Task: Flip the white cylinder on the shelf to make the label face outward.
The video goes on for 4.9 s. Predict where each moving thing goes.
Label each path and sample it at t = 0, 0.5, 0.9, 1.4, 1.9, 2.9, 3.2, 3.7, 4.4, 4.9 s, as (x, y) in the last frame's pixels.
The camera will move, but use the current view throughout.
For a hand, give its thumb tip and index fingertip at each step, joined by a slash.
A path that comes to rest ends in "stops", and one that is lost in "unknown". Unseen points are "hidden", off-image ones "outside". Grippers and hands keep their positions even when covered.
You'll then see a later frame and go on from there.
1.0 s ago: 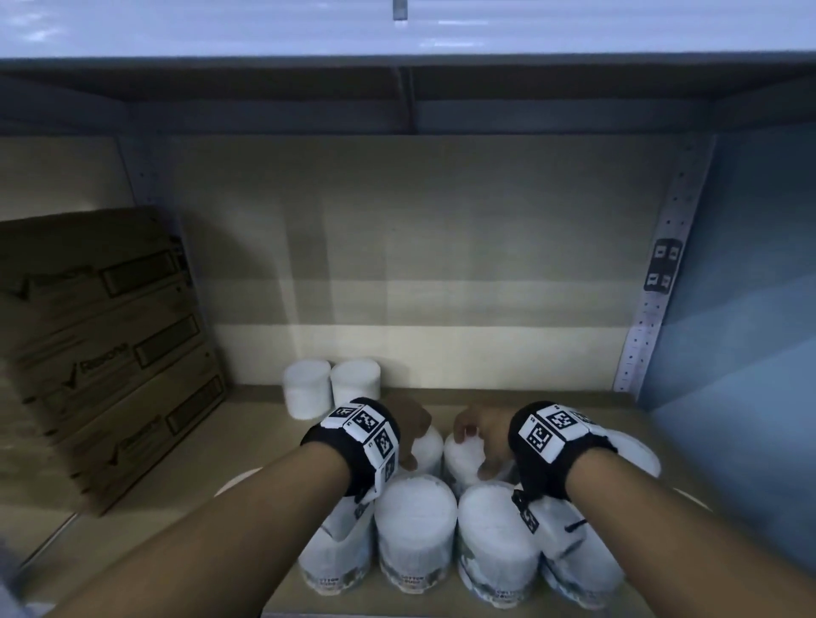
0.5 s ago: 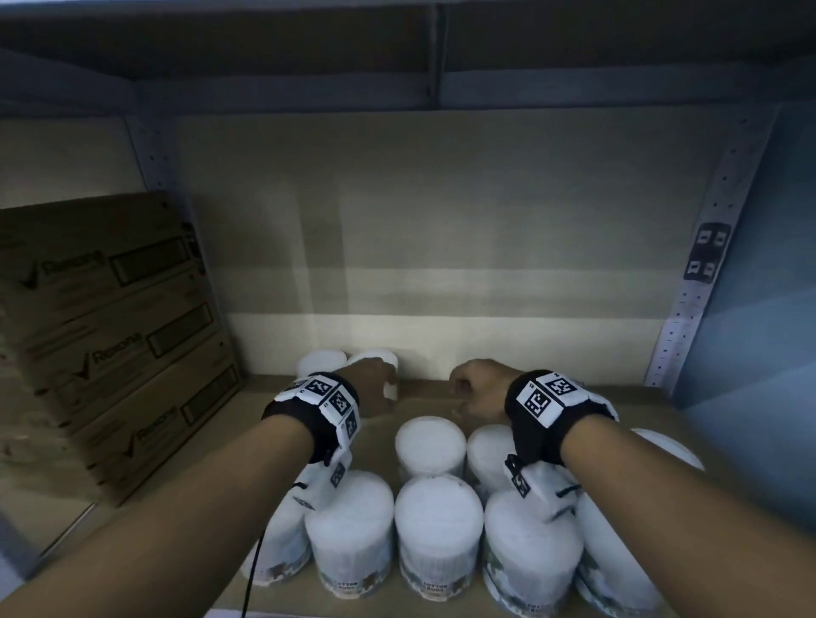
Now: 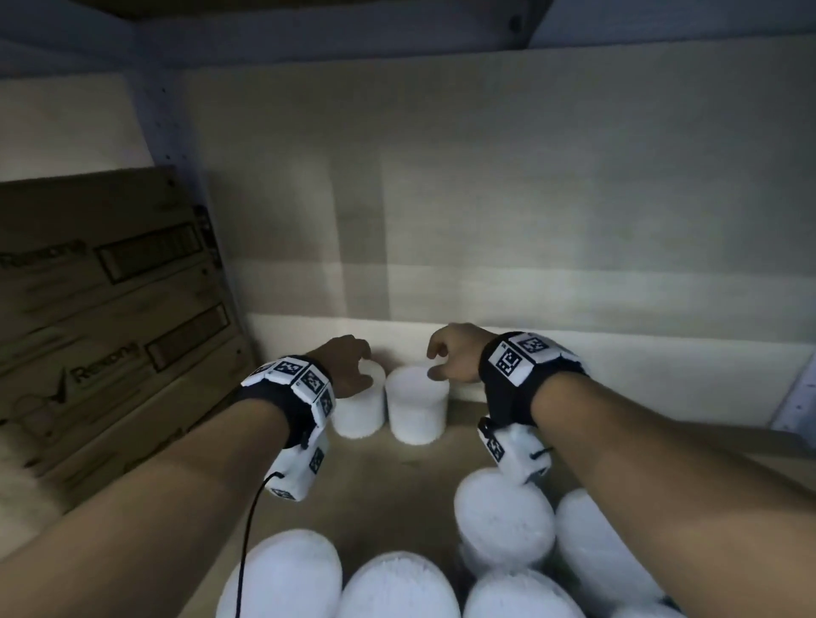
left hand: (372, 375)/(369, 349) (371, 382)/(367, 359) (368, 386)/(366, 360) (367, 388)/(368, 362) (368, 388)/(369, 362) (368, 388)/(369, 362) (369, 387)/(370, 363) (364, 391)/(371, 365) (373, 388)/(358, 365) (367, 381)/(362, 357)
right hand: (429, 374)/(431, 356) (396, 400)/(416, 374) (414, 394)/(406, 369) (396, 398)/(416, 369) (404, 391)/(411, 365) (395, 405)/(419, 377) (410, 415)/(417, 374) (407, 406)/(418, 377) (413, 404)/(419, 380) (412, 401)/(414, 370)

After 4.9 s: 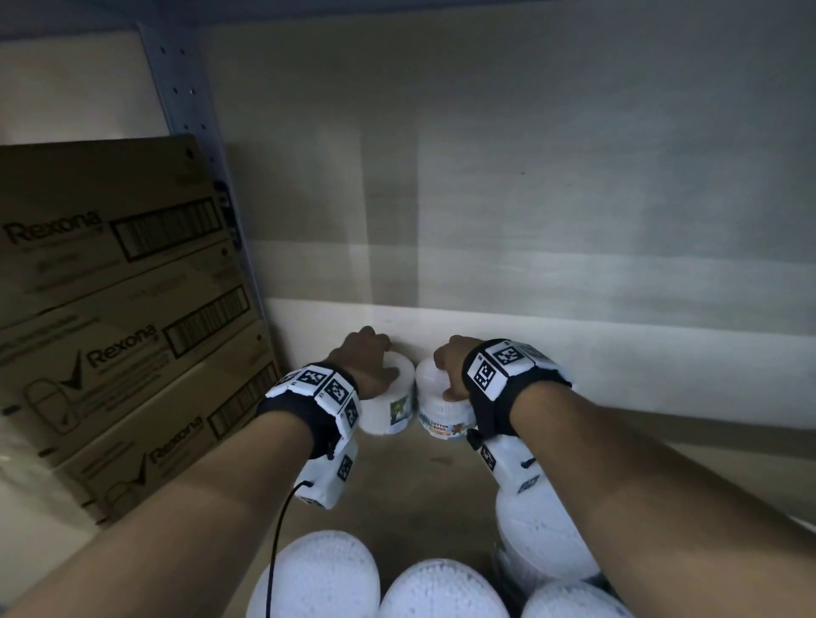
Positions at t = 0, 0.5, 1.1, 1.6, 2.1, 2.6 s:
white cylindrical tub with label: (386, 396) (386, 396) (386, 397) (387, 396) (386, 398) (368, 454)
white cylindrical tub with label: (444, 400) (443, 400) (443, 400) (443, 401) (445, 404) (435, 466)
left hand: (396, 372)/(389, 346) (377, 373)/(404, 350) (375, 378)/(401, 355) (389, 382)/(389, 354) (379, 387)/(395, 359) (355, 447)/(374, 401)
right hand: (442, 394)/(442, 361) (443, 398)/(447, 369) (440, 396)/(448, 367) (443, 393)/(448, 364) (444, 400)/(444, 362) (435, 469)/(444, 407)

